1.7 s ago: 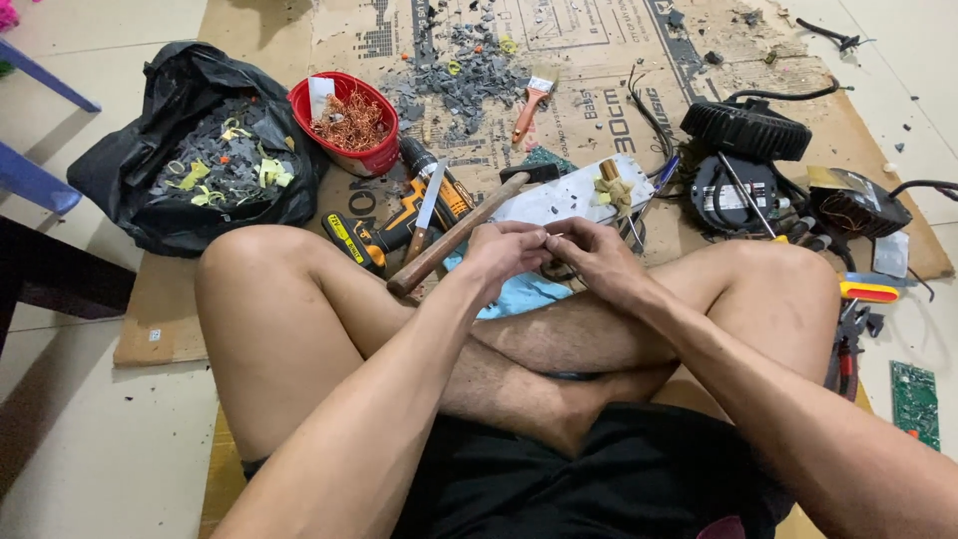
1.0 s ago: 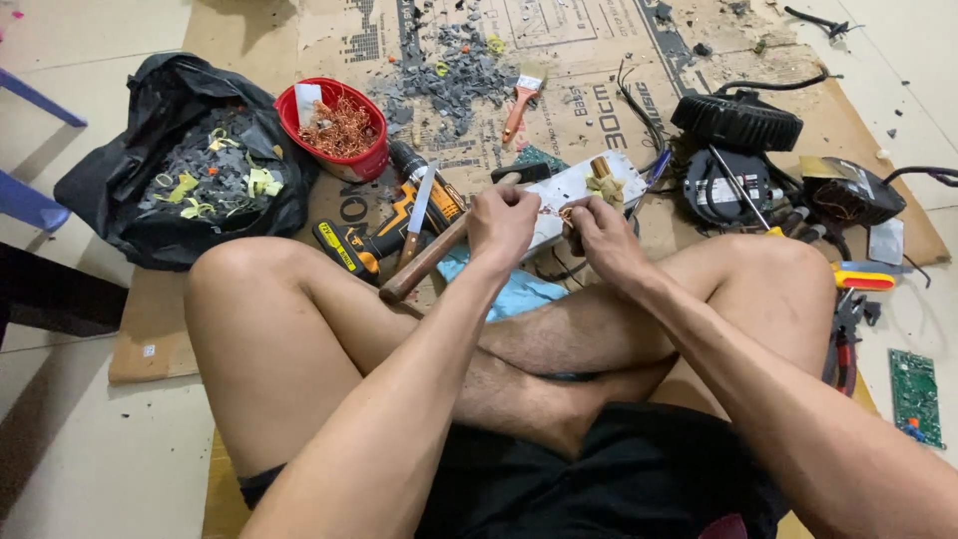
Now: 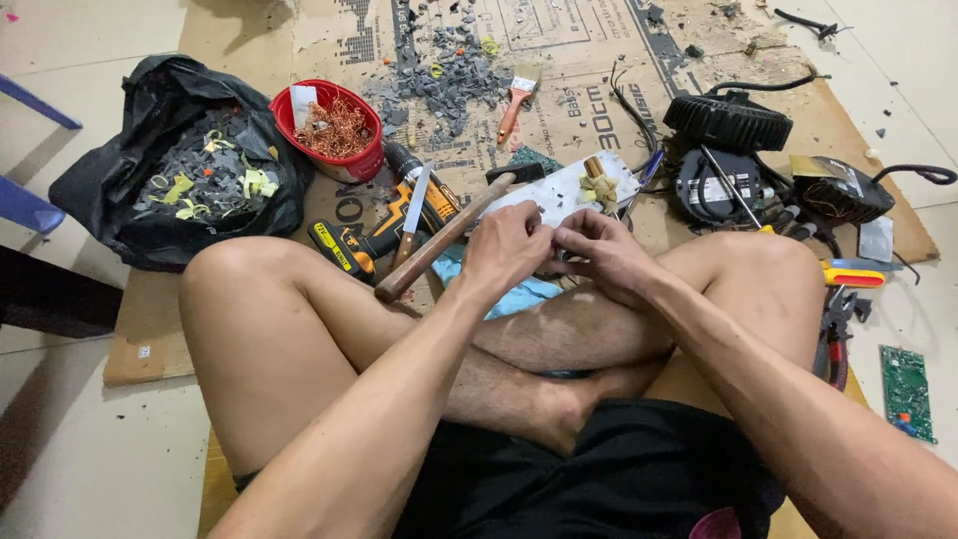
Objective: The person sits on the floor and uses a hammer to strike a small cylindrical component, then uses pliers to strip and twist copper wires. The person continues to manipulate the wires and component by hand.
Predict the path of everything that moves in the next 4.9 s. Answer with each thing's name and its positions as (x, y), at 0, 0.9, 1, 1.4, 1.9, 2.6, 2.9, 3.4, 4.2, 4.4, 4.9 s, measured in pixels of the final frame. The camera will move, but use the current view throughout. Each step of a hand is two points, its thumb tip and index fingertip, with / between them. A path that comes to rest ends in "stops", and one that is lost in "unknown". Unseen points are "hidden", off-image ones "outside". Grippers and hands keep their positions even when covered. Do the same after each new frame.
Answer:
small transformer coil with copper wire: (555, 244) (550, 236) (549, 237) (572, 227) (568, 232) (559, 237) (560, 238) (548, 240) (543, 243) (542, 245) (554, 234)
left hand: (544, 234)/(537, 241) (544, 225)/(545, 230) (542, 228)/(545, 235) (493, 205)/(498, 213) (522, 230)/(520, 206) (543, 241)/(550, 231) (547, 245)/(547, 235) (546, 230)/(541, 226) (534, 249)/(536, 245) (531, 246)/(533, 243) (535, 235)/(538, 235)
right hand: (554, 231)/(558, 230) (547, 226)/(548, 225) (549, 225)/(545, 225) (570, 215)/(570, 214) (577, 217)/(558, 213) (569, 235)/(563, 216) (580, 225)/(575, 209) (560, 232)/(556, 230) (544, 247)/(546, 233) (548, 242)/(550, 238) (567, 223)/(574, 224)

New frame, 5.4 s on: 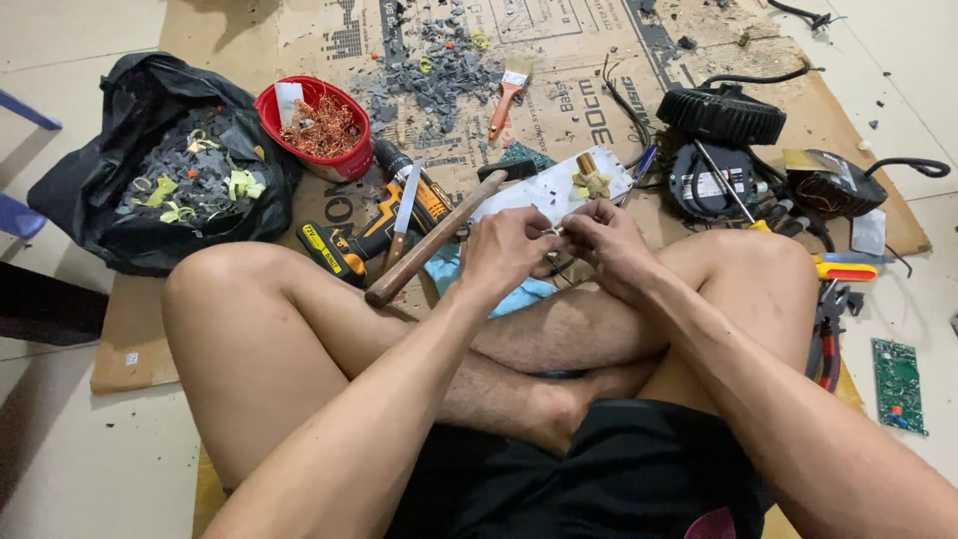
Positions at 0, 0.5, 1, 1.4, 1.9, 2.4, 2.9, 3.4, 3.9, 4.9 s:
small transformer coil with copper wire: (557, 234) (560, 230) (573, 225) (535, 236) (551, 239) (578, 242) (541, 249) (545, 249) (548, 237) (523, 255)
left hand: (553, 242)/(548, 233) (549, 232)/(543, 234) (526, 212)/(516, 210) (542, 222)/(533, 226) (549, 243)/(540, 232) (534, 233)/(538, 230) (528, 252)/(523, 249) (480, 246)/(487, 244) (496, 255)/(489, 229) (499, 264)/(489, 267)
right hand: (563, 220)/(571, 218) (563, 219)/(574, 220) (569, 219)/(580, 214) (532, 242)/(538, 220) (554, 234)/(548, 232) (570, 233)/(573, 231) (534, 246)/(535, 240) (542, 251)/(548, 236) (545, 243)/(548, 236) (517, 236)/(520, 249)

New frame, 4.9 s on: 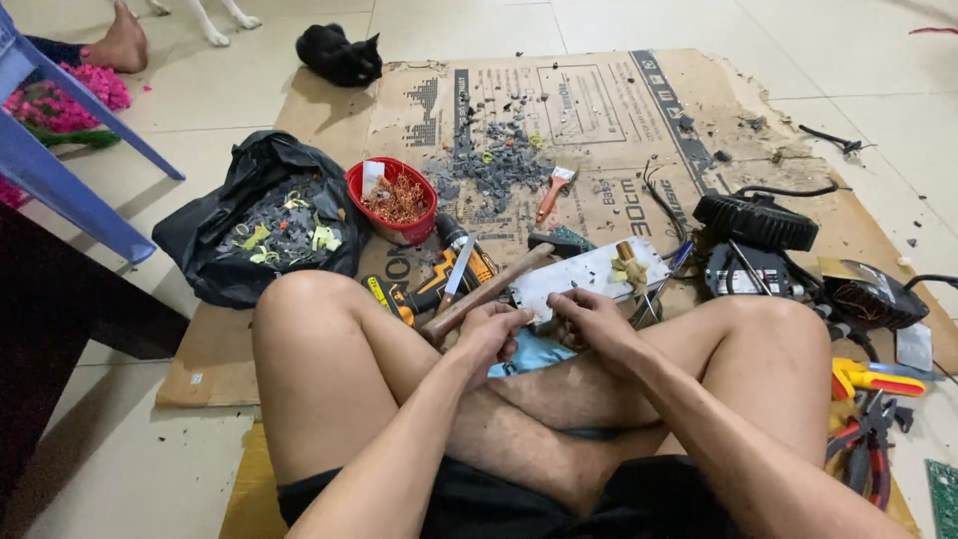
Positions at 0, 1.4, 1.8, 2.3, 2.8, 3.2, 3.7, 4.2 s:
small transformer coil with copper wire: (551, 311) (567, 302) (552, 314) (545, 317) (537, 321) (560, 310) (577, 314) (583, 317)
hammer with wooden handle: (494, 286) (494, 286) (494, 286) (494, 286) (494, 286) (494, 286) (494, 286) (510, 272)
left hand: (529, 317)/(520, 320) (531, 310)/(530, 307) (547, 321)/(532, 298) (534, 326)/(534, 315) (532, 325)/(527, 313) (515, 288)/(519, 296) (456, 253)/(453, 263) (492, 280)/(482, 279)
right hand: (547, 293)/(549, 307) (576, 309)/(569, 283) (561, 327)/(550, 299) (562, 317)/(554, 297) (538, 321)/(539, 317) (554, 293)/(553, 298) (565, 288)/(571, 291) (565, 297)/(575, 299)

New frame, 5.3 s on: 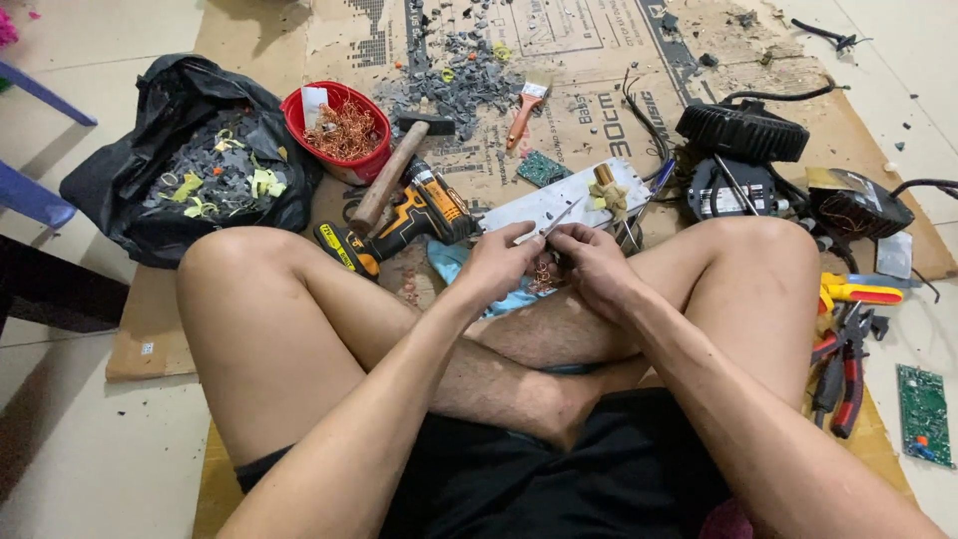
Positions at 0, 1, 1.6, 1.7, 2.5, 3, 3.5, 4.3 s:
small transformer coil with copper wire: (546, 252) (556, 245) (559, 244) (559, 244) (554, 242) (551, 242) (540, 238) (561, 227)
knife with wooden handle: (536, 231) (527, 244) (519, 232) (509, 245) (517, 251) (517, 256) (506, 249) (489, 246)
left hand: (539, 241)/(532, 230) (542, 229)/(546, 221) (527, 230)/(535, 222) (522, 224)/(528, 215) (536, 230)/(544, 221) (531, 223)/(538, 216) (529, 210)/(535, 205) (503, 205)/(508, 202)
right hand: (547, 235)/(548, 232) (549, 235)/(551, 228) (556, 229)/(556, 227) (554, 227)/(555, 223) (554, 227)/(552, 225) (542, 226)/(552, 230) (532, 235)/(541, 243) (582, 196)/(569, 204)

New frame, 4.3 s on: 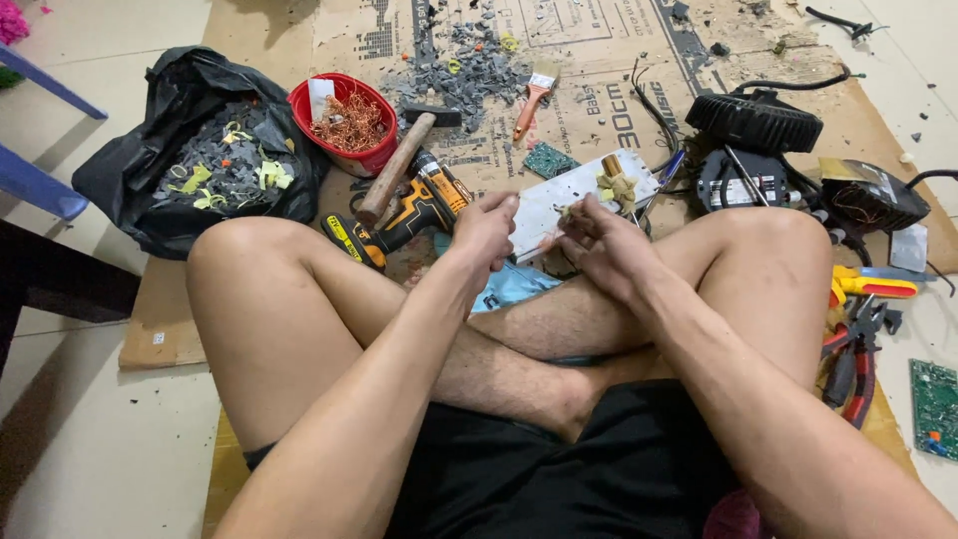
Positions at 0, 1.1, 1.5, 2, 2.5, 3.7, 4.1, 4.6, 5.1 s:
small transformer coil with copper wire: (567, 220) (552, 233) (557, 242) (562, 239) (580, 233) (593, 222) (574, 221) (549, 220) (569, 207)
knife with wooden handle: (494, 240) (497, 255) (538, 209) (505, 209) (478, 184) (467, 188) (478, 225) (477, 218) (483, 230)
left hand: (509, 198)/(514, 196) (544, 226)/(540, 220) (535, 237)/(544, 234) (519, 226)/(530, 222) (488, 206)/(498, 202) (489, 199)/(490, 197) (498, 181)/(498, 184) (493, 172)/(498, 178) (498, 185)/(503, 191)
right hand: (588, 188)/(576, 197) (543, 216)/(546, 230) (558, 218)/(557, 219) (575, 206)/(572, 213) (577, 205)/(569, 210) (601, 202)/(603, 207) (558, 164)/(573, 152) (554, 193)/(541, 196) (588, 196)/(581, 195)

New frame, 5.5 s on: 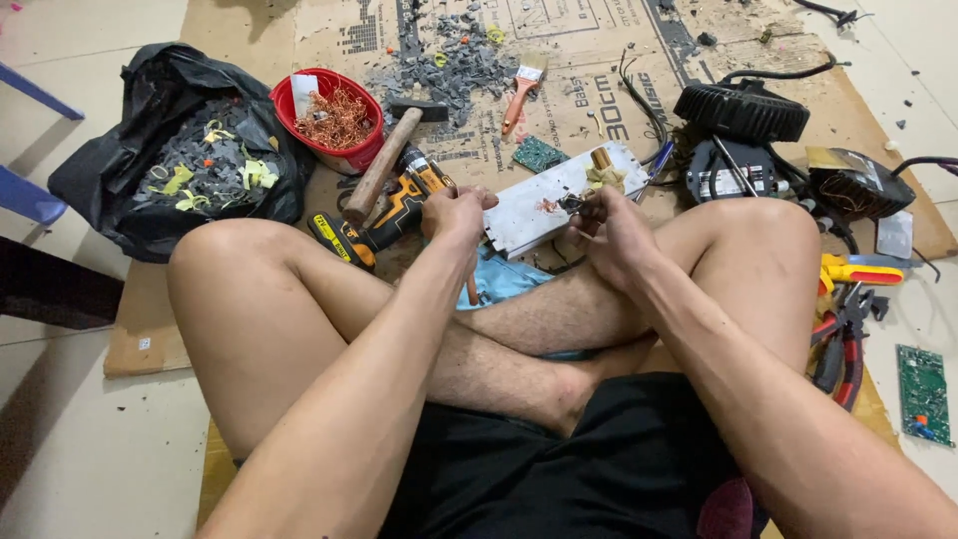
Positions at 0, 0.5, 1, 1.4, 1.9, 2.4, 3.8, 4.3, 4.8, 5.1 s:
small transformer coil with copper wire: (572, 204) (553, 201) (549, 217) (541, 224) (555, 230) (543, 217) (563, 204) (551, 218) (550, 210) (557, 205)
knife with wooden handle: (469, 232) (539, 188) (525, 208) (494, 233) (504, 245) (512, 213) (481, 256) (537, 208) (475, 239) (496, 207)
left hand: (486, 195)/(483, 197) (546, 209)/(553, 196) (550, 213)/(552, 208) (534, 222)/(533, 216) (539, 234)/(542, 235) (533, 220)/(532, 214) (518, 203)/(515, 204) (544, 221)/(549, 221) (509, 203)/(507, 205) (508, 232)/(512, 218)
right hand: (586, 196)/(588, 197) (563, 202)/(564, 200) (550, 202)/(553, 199) (541, 216)/(547, 209) (562, 192)/(566, 195) (541, 222)/(551, 209) (567, 200)/(571, 198) (556, 211)/(559, 211) (559, 210)/(560, 210) (569, 206)/(568, 208)

